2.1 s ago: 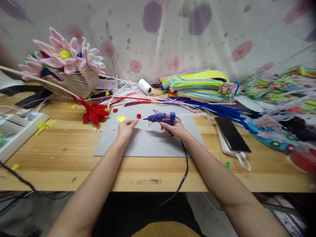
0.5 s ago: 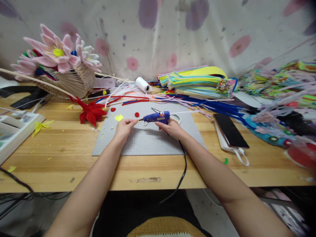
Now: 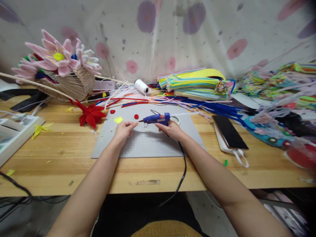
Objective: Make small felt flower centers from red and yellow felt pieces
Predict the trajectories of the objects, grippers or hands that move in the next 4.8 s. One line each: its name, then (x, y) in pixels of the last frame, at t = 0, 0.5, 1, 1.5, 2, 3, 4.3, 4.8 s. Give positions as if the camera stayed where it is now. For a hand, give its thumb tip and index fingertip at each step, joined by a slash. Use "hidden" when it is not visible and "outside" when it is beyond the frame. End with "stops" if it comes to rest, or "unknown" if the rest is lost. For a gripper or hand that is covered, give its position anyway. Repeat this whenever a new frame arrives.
blue hot glue gun: (158, 119) (157, 121) (167, 113) (182, 109) stops
left hand: (139, 122)/(137, 126) (138, 121)/(135, 124) (136, 119)/(132, 122) (135, 120)/(130, 123) (136, 121)/(130, 125) (137, 120)/(137, 121) (135, 120)/(127, 119) (132, 119)/(130, 116)
right hand: (155, 124)/(159, 130) (154, 126)/(158, 131) (163, 118)/(165, 124) (177, 111)/(182, 112) (155, 122)/(158, 117) (135, 124)/(140, 118) (135, 131)/(137, 124) (155, 117)/(154, 116)

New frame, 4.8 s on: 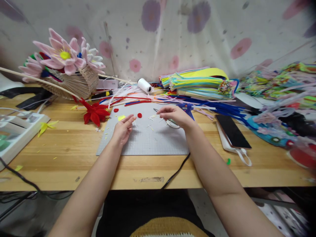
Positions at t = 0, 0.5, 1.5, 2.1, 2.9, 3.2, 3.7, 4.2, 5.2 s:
left hand: (136, 118)/(134, 115) (128, 118)/(121, 113) (141, 117)/(139, 110) (139, 121)/(135, 114) (132, 115)/(132, 113) (143, 118)/(140, 114) (156, 115)/(154, 107) (147, 114)/(145, 105) (136, 105)/(142, 111)
right hand: (160, 116)/(159, 114) (169, 115)/(169, 119) (175, 113)/(171, 115) (168, 124)/(164, 118) (158, 111)/(155, 107) (154, 112)/(154, 110) (154, 111)/(156, 109) (173, 115)/(174, 116) (161, 102)/(157, 109)

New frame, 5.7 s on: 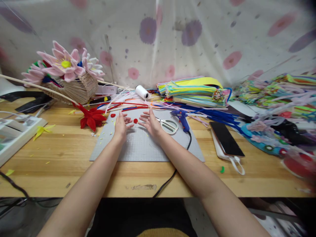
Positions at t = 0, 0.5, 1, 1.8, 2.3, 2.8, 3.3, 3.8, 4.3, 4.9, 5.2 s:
thin white stem: hidden hidden hidden hidden hidden hidden hidden (143, 129) (139, 128) (92, 119) (105, 121)
left hand: (120, 110)/(127, 115) (67, 109)/(66, 105) (136, 124)/(134, 125) (138, 134)/(143, 122) (131, 130)/(131, 123) (143, 132)/(138, 122) (139, 129)/(135, 122) (142, 130)/(141, 129) (138, 127)/(137, 129) (92, 120)/(93, 122) (120, 120)/(120, 122)
right hand: (150, 107)/(144, 113) (143, 110)/(139, 115) (145, 107)/(144, 112) (148, 128)/(148, 131) (146, 131)/(142, 127) (145, 129)/(142, 124) (151, 124)/(153, 116) (144, 127)/(146, 119) (146, 128)/(146, 120) (144, 132)/(143, 124) (153, 124)/(151, 121)

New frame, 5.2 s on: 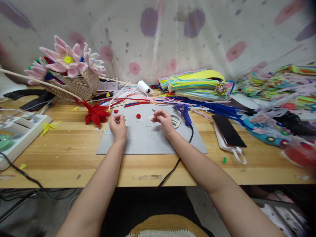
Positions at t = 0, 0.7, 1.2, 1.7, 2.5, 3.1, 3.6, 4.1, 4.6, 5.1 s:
blue hot glue gun: (183, 110) (183, 110) (178, 106) (160, 118) (159, 119) (160, 118) (177, 109) (184, 111) stops
thin white stem: (109, 116) (141, 121) (141, 121) (141, 122) (140, 123) (140, 122) (139, 121) (119, 117) (116, 118) (118, 120)
left hand: (124, 115)/(123, 117) (139, 121)/(138, 123) (140, 123)/(139, 125) (140, 123)/(139, 125) (139, 123)/(139, 125) (140, 123)/(139, 124) (138, 121)/(137, 123) (118, 116)/(118, 117) (115, 117)/(114, 119) (118, 119)/(117, 120)
right hand: (156, 119)/(154, 115) (186, 122)/(192, 124) (172, 113)/(172, 117) (157, 125)/(161, 129) (156, 126)/(161, 130) (157, 125)/(160, 128) (171, 114)/(173, 117) (181, 115)/(185, 114) (161, 120)/(160, 125) (135, 121)/(133, 121)

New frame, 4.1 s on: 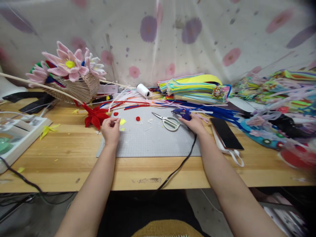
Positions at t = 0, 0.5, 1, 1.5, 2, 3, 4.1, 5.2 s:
small yellow felt piece: hidden hidden hidden (122, 121) (127, 117) (123, 121) (128, 121) (144, 124)
thin white stem: (119, 119) (116, 121) (118, 122) hidden hidden hidden hidden (137, 125)
left hand: (118, 119)/(118, 120) (115, 120)/(114, 121) (118, 121)/(117, 122) (116, 122)/(115, 123) (117, 121)/(116, 123) (116, 119)/(115, 120) (117, 120)/(116, 121) (137, 124)/(136, 126)
right hand: (180, 118)/(184, 117) (160, 123)/(159, 127) (135, 124)/(133, 124) (124, 121)/(122, 117) (129, 115)/(130, 112) (127, 124)/(123, 120) (129, 123)/(127, 120) (145, 126)/(145, 122)

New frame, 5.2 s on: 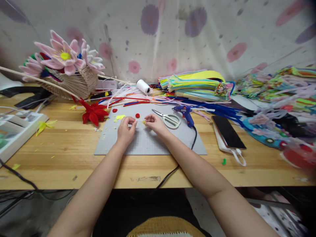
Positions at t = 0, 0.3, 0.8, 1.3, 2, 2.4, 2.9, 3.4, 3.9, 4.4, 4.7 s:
left hand: (136, 122)/(135, 123) (139, 123)/(138, 125) (138, 124)/(137, 125) (138, 124)/(137, 125) (137, 124)/(137, 124) (137, 124)/(138, 124) (139, 124)/(138, 124) (139, 126)/(140, 126) (139, 122)/(138, 123) (142, 123)/(140, 124) (142, 123)/(141, 124)

